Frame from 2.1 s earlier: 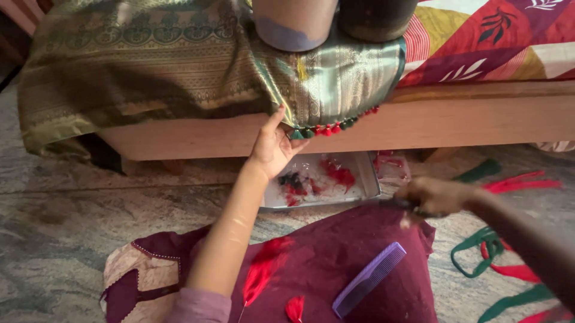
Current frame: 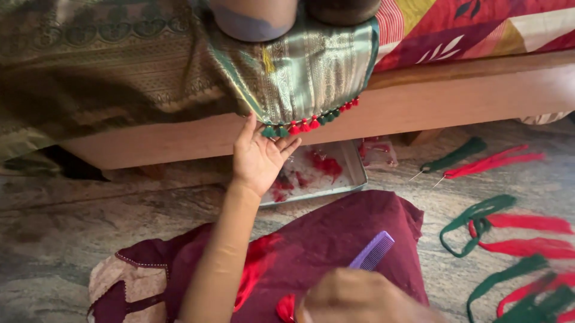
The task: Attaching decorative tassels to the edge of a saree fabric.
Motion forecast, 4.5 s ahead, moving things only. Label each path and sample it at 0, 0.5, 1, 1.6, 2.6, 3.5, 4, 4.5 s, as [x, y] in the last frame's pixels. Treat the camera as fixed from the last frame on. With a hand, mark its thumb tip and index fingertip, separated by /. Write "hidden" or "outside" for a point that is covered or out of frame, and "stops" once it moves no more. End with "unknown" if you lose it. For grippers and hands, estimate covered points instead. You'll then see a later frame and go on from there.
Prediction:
black-handled metal scissors: hidden [348, 317] [316, 322] outside [359, 148] [359, 146] [356, 144] [366, 163]
green and gold silk saree: [189, 63] [194, 65] [199, 72] [191, 78] [181, 76] stops
left hand: [248, 114]/[280, 114] [245, 114]/[273, 113] [235, 99]/[244, 95] [266, 114]/[258, 112] [267, 119]/[262, 108] [267, 120]/[261, 111] [268, 121]/[264, 111] [272, 121]/[267, 116]

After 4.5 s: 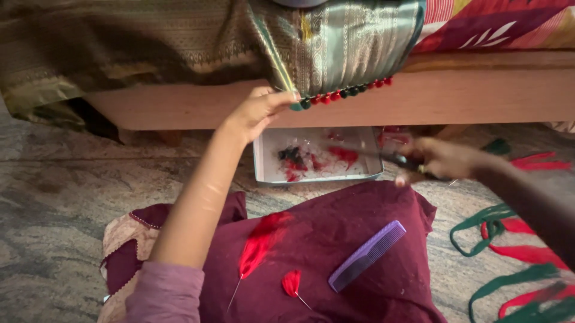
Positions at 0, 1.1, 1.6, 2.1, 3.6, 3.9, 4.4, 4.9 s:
black-handled metal scissors: [386, 156] [381, 160] [385, 143] [380, 133] [400, 182] [352, 279] outside [345, 307]
green and gold silk saree: [214, 47] [214, 48] [213, 51] [212, 49] [211, 47] [207, 45] [235, 44] [265, 42]
left hand: [298, 102]/[292, 97] [295, 102]/[293, 96] [295, 106]/[291, 100] [293, 108]/[290, 98] [293, 87]/[298, 91] [298, 101]/[306, 107] [274, 89]/[316, 98] [251, 175]/[262, 171]
right hand: [396, 182]/[412, 177] [401, 189]/[413, 182] [407, 172]/[420, 169] [396, 159]/[412, 154] [394, 204]/[399, 193] [364, 308]/[376, 282] outside [379, 243]/[374, 240]

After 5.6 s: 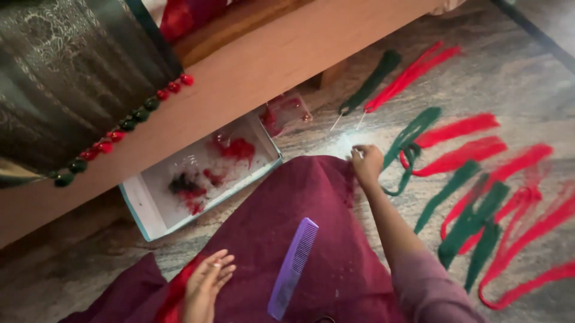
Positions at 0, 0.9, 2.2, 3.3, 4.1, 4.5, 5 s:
purple plastic comb: [293, 268] [293, 268] [330, 283] [338, 211] [366, 166] [332, 189] [367, 198]
green thread bundle with needle: [370, 83] [372, 86] [377, 291] outside outside outside outside
left hand: [217, 262]/[225, 253] [276, 245]/[279, 236] [357, 131]/[369, 116] [283, 277]/[285, 261] [279, 270]/[279, 261] stops
right hand: [353, 151]/[354, 147] [352, 138]/[351, 139] [330, 277]/[328, 270] [372, 221]/[359, 202] [379, 180]/[381, 158] [360, 209]/[358, 194] [389, 213]/[391, 197]

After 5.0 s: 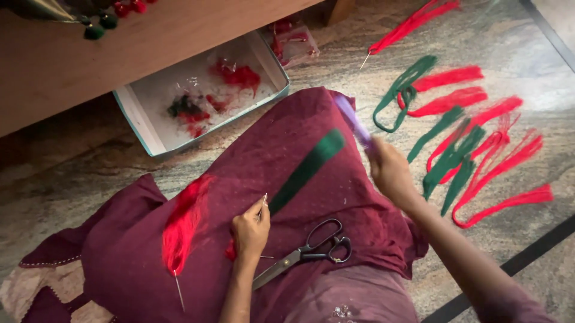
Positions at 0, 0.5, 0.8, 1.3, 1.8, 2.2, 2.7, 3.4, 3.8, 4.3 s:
purple plastic comb: [355, 122] [292, 187] [320, 163] [373, 140] [268, 254] stops
green thread bundle with needle: [306, 170] [311, 168] [305, 175] [314, 176] [318, 178] [262, 166] [227, 138] [187, 129] [202, 124] [190, 129]
green and gold silk saree: [45, 9] [45, 9] [45, 9] [45, 9] [45, 9] [45, 9] [16, 1] [21, 19] [24, 15] [24, 12]
left hand: [263, 202]/[263, 195] [266, 203]/[266, 197] [266, 204]/[266, 197] [270, 207]/[271, 200] [267, 189]/[275, 190] [240, 153]/[244, 142] [157, 62]/[160, 65] [141, 65]/[154, 70] [134, 61]/[149, 62] [133, 58]/[147, 59]
right hand: [371, 152]/[373, 140] [339, 209]/[324, 191] [368, 198]/[352, 170] [390, 169]/[391, 159] [298, 202]/[303, 193] [248, 141]/[251, 138] [212, 104]/[209, 101] [167, 82]/[166, 82] [167, 80]/[164, 77] [160, 75]/[158, 77]

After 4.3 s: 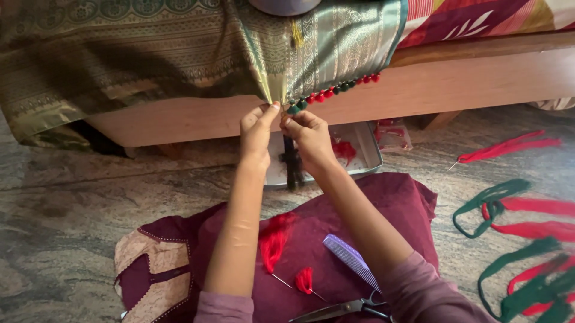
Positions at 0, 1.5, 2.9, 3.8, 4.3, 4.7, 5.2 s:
right hand: [286, 118]/[284, 119] [287, 119]/[285, 118] [287, 121]/[286, 120] [287, 118]/[286, 115] [287, 119]/[287, 116] [285, 116]/[284, 114] [292, 112]/[301, 110]

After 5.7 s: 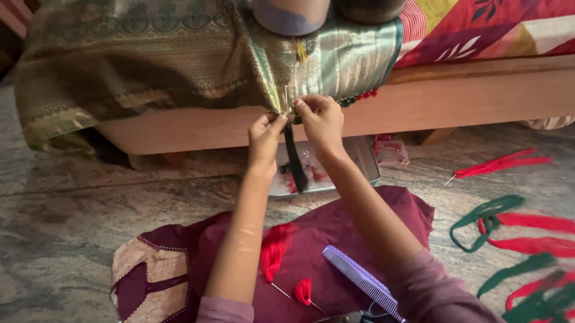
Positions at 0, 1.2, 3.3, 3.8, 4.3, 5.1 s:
green thread bundle with needle: [294, 156] [301, 154] hidden hidden [315, 78] [295, 169]
left hand: [284, 115]/[287, 114] [295, 114]/[301, 113] [285, 121]/[303, 113] [289, 121]/[304, 117] [294, 121]/[291, 104] [288, 126]/[277, 127]

